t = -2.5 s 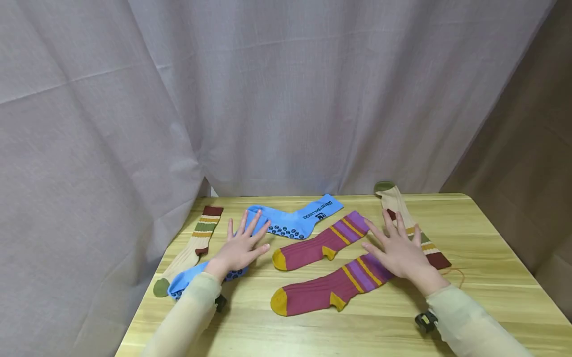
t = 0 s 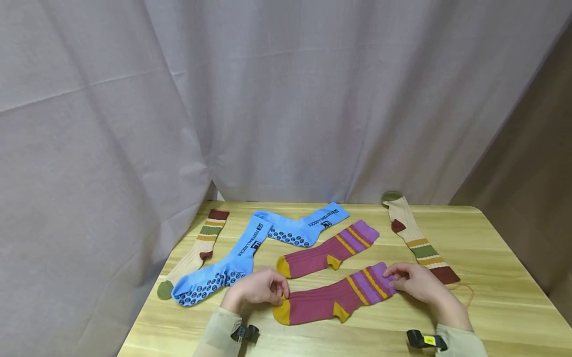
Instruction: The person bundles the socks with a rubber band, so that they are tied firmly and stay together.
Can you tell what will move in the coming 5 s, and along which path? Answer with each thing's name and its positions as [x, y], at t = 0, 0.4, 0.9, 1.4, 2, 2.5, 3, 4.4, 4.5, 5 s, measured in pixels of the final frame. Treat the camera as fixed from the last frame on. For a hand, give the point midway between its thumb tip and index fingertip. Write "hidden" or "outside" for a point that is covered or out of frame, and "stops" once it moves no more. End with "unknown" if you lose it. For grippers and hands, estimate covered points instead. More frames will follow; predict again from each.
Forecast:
left hand: [294, 299] [294, 291] [294, 286] [292, 277] [292, 276] [291, 274] [290, 273] [288, 271] [288, 270] [285, 261]
right hand: [395, 277] [396, 279] [407, 293] [406, 299] [408, 297] [406, 292] [407, 292] [407, 284] [407, 283] [404, 272]

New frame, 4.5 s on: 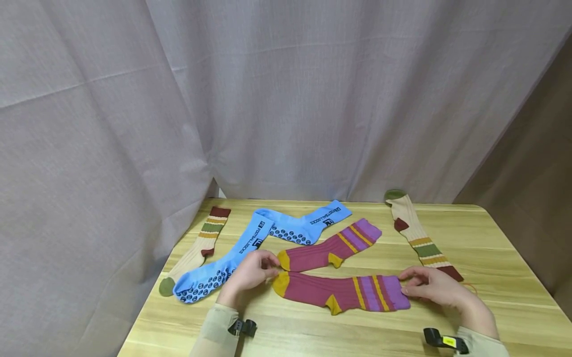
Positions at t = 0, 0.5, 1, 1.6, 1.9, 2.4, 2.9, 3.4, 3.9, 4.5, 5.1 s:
left hand: [289, 269] [286, 259] [287, 252] [294, 253] [294, 256] [294, 258] [294, 259] [294, 259] [294, 259] [294, 257] [293, 247]
right hand: [410, 282] [406, 271] [391, 257] [382, 230] [380, 227] [379, 232] [380, 233] [381, 235] [382, 234] [381, 231] [380, 229]

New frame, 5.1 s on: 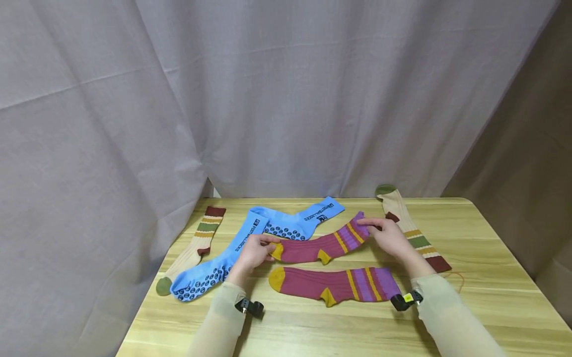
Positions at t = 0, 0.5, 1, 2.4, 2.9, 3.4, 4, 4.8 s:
magenta sock with purple and yellow stripes: [324, 247] [323, 246] [328, 257] [334, 286] stops
left hand: [288, 243] [286, 240] [287, 242] [292, 260] [292, 267] [291, 274] [289, 271] [268, 240]
right hand: [371, 223] [381, 223] [391, 242] [400, 274] [398, 275] [398, 274] [395, 261] [385, 251]

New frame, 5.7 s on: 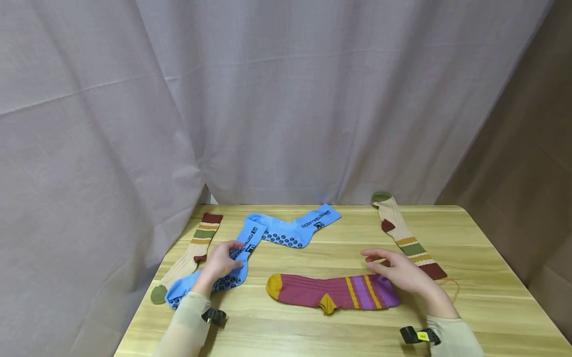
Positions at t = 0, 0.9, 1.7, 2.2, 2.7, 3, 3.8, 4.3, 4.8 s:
blue football sock with black grips: [230, 273] [237, 275] [247, 274] stops
left hand: [253, 253] [259, 262] [270, 264] [272, 268] [273, 269] [273, 269] [274, 271] [270, 265] [232, 259]
right hand: [373, 258] [348, 255] [317, 249] [310, 249] stops

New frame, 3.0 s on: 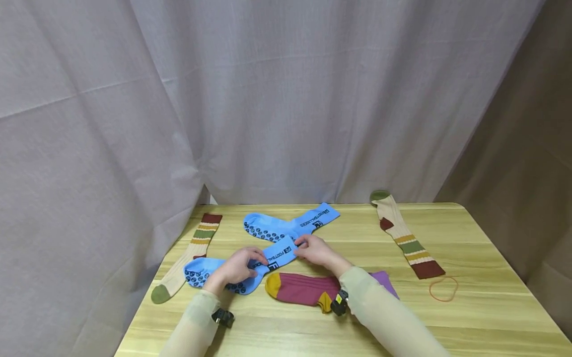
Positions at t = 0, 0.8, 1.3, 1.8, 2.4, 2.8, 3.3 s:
blue football sock with black grips: [248, 273] [247, 273] [247, 273] [247, 273] [250, 273] [251, 271] [255, 255]
left hand: [272, 268] [273, 269] [269, 264] [231, 259] [223, 261] [218, 258] [216, 242]
right hand: [304, 247] [304, 248] [304, 248] [305, 248] [309, 247] [313, 246] [317, 234]

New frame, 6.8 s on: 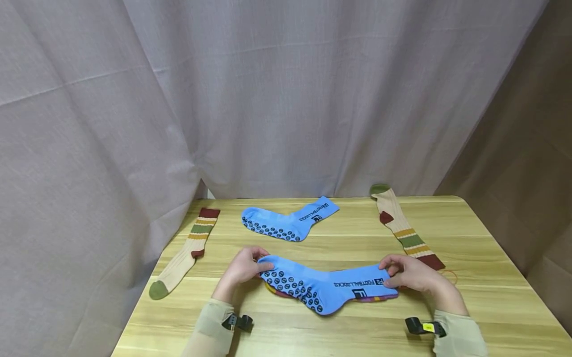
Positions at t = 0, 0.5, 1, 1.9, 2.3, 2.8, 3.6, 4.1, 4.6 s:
left hand: [282, 262] [284, 263] [284, 265] [283, 262] [284, 251] [293, 233] [308, 228] stops
right hand: [391, 276] [393, 276] [391, 272] [389, 266] [389, 263] [389, 248] [378, 247] stops

